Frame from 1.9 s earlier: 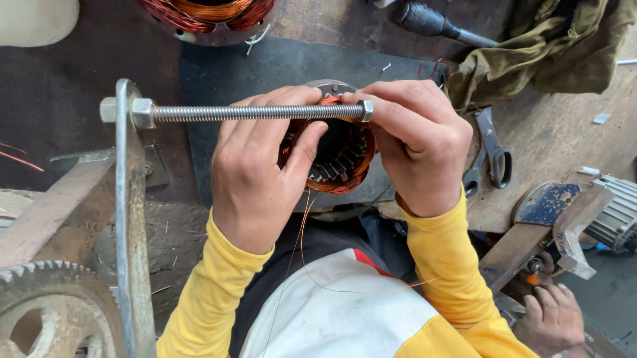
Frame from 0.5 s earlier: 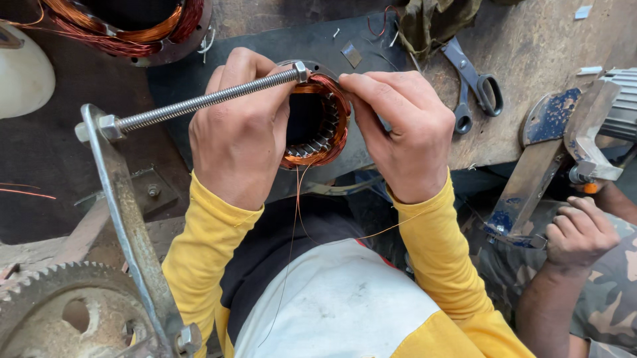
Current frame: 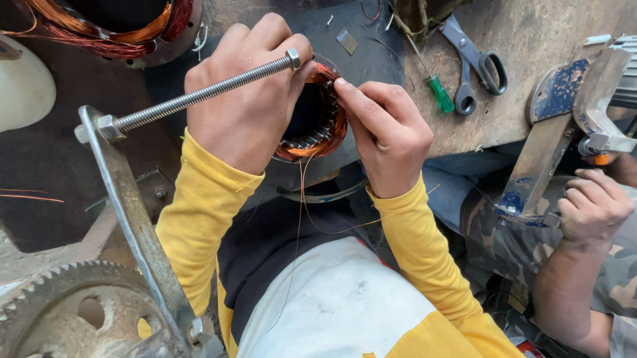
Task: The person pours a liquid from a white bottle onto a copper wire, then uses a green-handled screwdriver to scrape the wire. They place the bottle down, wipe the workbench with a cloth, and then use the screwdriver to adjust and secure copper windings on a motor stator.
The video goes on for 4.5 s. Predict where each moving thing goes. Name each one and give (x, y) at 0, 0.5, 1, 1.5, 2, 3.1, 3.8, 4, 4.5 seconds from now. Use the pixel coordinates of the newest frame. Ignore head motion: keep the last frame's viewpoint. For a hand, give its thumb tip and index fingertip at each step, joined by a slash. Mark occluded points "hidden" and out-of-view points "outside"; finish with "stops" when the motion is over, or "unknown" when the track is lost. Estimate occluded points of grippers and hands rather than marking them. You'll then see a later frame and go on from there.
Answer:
small motor stator with copper windings: (297, 109) (299, 113) (310, 116) (317, 100) (342, 116) (324, 86) (317, 78) (323, 78) (332, 75)
thin brown insulation strip: (326, 197) (326, 197) (360, 124) outside (336, 8) outside hidden hidden hidden
left hand: (311, 64)/(295, 60) (319, 66)/(293, 61) (329, 85)/(341, 52) (299, 121)/(264, 89) (328, 85)/(339, 52) (259, 115)/(257, 90) (276, 64)/(268, 51) (283, 69)/(280, 51) (298, 71)/(298, 48)
right hand: (345, 103)/(345, 79) (355, 126)/(344, 88) (305, 208)/(310, 165) (370, 57)/(343, 41) (375, 98)/(383, 76) (363, 130)/(368, 100) (338, 48)/(306, 30) (339, 42)/(317, 23) (352, 43)/(330, 24)

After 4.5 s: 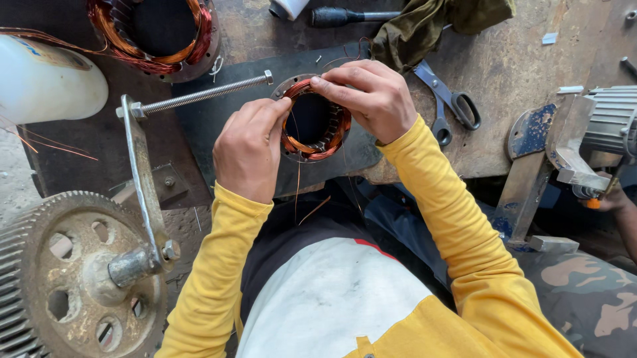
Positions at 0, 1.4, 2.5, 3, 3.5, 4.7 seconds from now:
small motor stator with copper windings: (312, 117) (288, 143) (275, 157) (280, 155) (283, 156) (295, 153)
left hand: (287, 114)/(286, 98) (266, 150)/(231, 125) (253, 135)/(248, 123) (254, 142)/(255, 126) (239, 145)/(236, 118) (270, 119)/(263, 106)
right hand: (333, 94)/(312, 81) (315, 161)/(316, 149) (295, 130)/(286, 120) (308, 123)/(292, 111) (367, 168)/(362, 145) (305, 106)/(299, 96)

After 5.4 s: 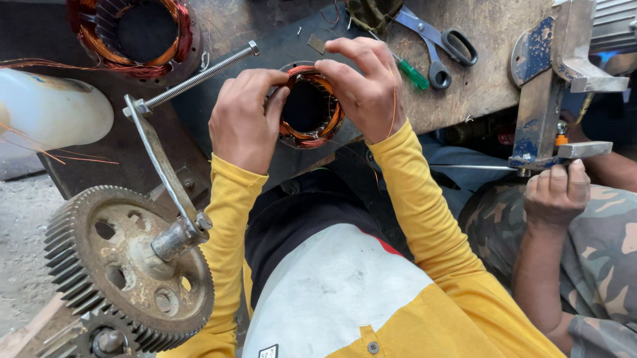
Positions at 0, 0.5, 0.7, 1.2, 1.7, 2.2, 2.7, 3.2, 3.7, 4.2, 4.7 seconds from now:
thin brown insulation strip: hidden (324, 70) (328, 76) (321, 76) (315, 77) (313, 70) (305, 70) stops
left hand: (286, 87)/(283, 76) (297, 79)/(297, 67) (300, 79)/(298, 71) (300, 75)/(297, 63) (294, 75)/(291, 67) (298, 77)/(296, 62) (296, 77)/(296, 57) (284, 79)/(285, 67) (289, 82)/(289, 66) stops
right hand: (329, 72)/(326, 59) (321, 89)/(324, 73) (342, 82)/(345, 68) (323, 89)/(329, 71) (321, 85)/(323, 70) (317, 85)/(318, 68) (318, 82)/(311, 64) (308, 80)/(305, 66) (312, 73)/(310, 60) (321, 62)/(315, 52) (315, 67)/(312, 55)

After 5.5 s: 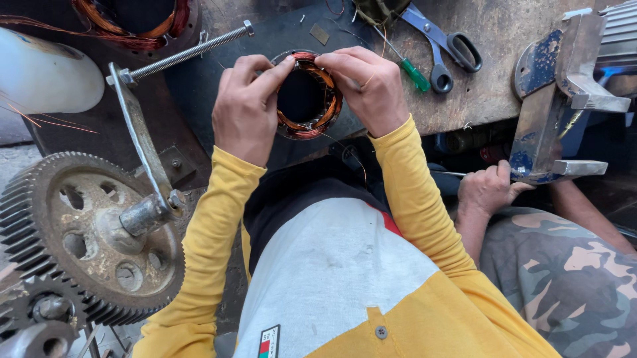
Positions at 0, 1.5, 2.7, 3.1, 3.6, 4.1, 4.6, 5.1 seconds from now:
small motor stator with copper windings: (302, 95) (299, 95) (287, 97) (286, 97) (286, 97) (283, 96) (300, 92) (298, 92)
large scissors with dark handles: (436, 35) (436, 39) (357, 131) (357, 128) (384, 114) (429, 62) (440, 54) (440, 54)
thin brown insulation strip: (307, 64) (321, 57) (308, 46) (298, 42) (304, 52) (287, 63) (299, 59) hidden
left hand: (278, 82)/(291, 57) (310, 52)/(306, 45) (298, 45)/(293, 47) (294, 42)/(292, 47) (295, 48)/(292, 41) (280, 67)/(282, 57) (280, 73)/(289, 54) (280, 66)/(281, 52)
right hand: (331, 67)/(322, 55) (441, 78)/(453, 40) (355, 168)/(369, 159) (353, 160)/(369, 151) (371, 161)/(391, 141) (444, 101)/(457, 68) (316, 63)/(308, 46) (318, 58)/(302, 37)

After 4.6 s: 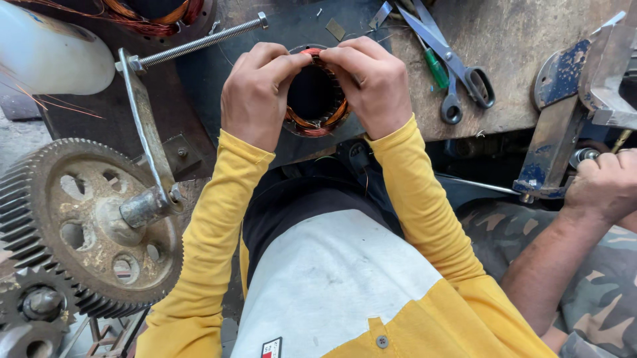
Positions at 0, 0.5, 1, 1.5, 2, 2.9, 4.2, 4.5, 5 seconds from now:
small motor stator with copper windings: (314, 92) (312, 93) (307, 100) (318, 97) (320, 90) (323, 93) (300, 102) (300, 102) (304, 94)
left hand: (296, 72)/(306, 54) (297, 65)/(299, 51) (287, 59)/(281, 50) (290, 16)/(286, 23) (305, 54)/(307, 36) (312, 70)/(303, 40) (307, 144)/(305, 130) (317, 252)/(316, 233) (308, 164)/(321, 129)
right hand: (331, 64)/(325, 48) (334, 60)/(320, 38) (315, 51)/(306, 36) (325, 55)/(320, 45) (327, 66)/(319, 39) (329, 64)/(327, 30) (384, 158)/(368, 149) (429, 162)/(394, 182) (393, 136)/(360, 146)

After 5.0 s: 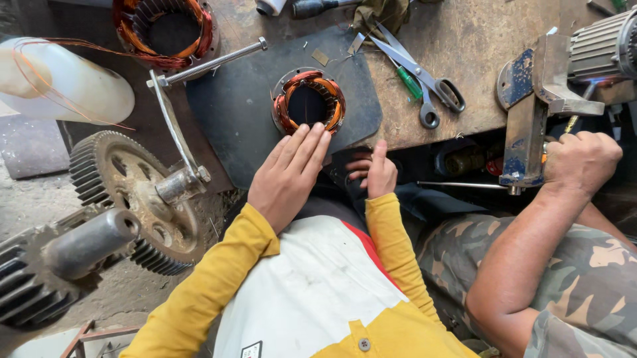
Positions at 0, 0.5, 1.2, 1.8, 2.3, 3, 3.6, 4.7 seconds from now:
small motor stator with copper windings: (308, 103) (306, 107) (312, 106) (313, 96) (312, 98) (311, 91) (310, 88) (328, 98)
left hand: (315, 165)/(323, 132) (307, 167)/(317, 134) (345, 208)/(352, 196) (264, 109)/(254, 86) (289, 212)/(290, 201) (293, 122)/(294, 115) (292, 122)/(294, 103) (324, 66)/(321, 40)
right hand: (384, 145)/(356, 159) (334, 128)/(345, 88) (357, 136)/(361, 114) (331, 138)/(346, 61) (320, 167)/(320, 155) (307, 128)/(307, 117) (306, 131)/(310, 109) (375, 126)/(371, 111)

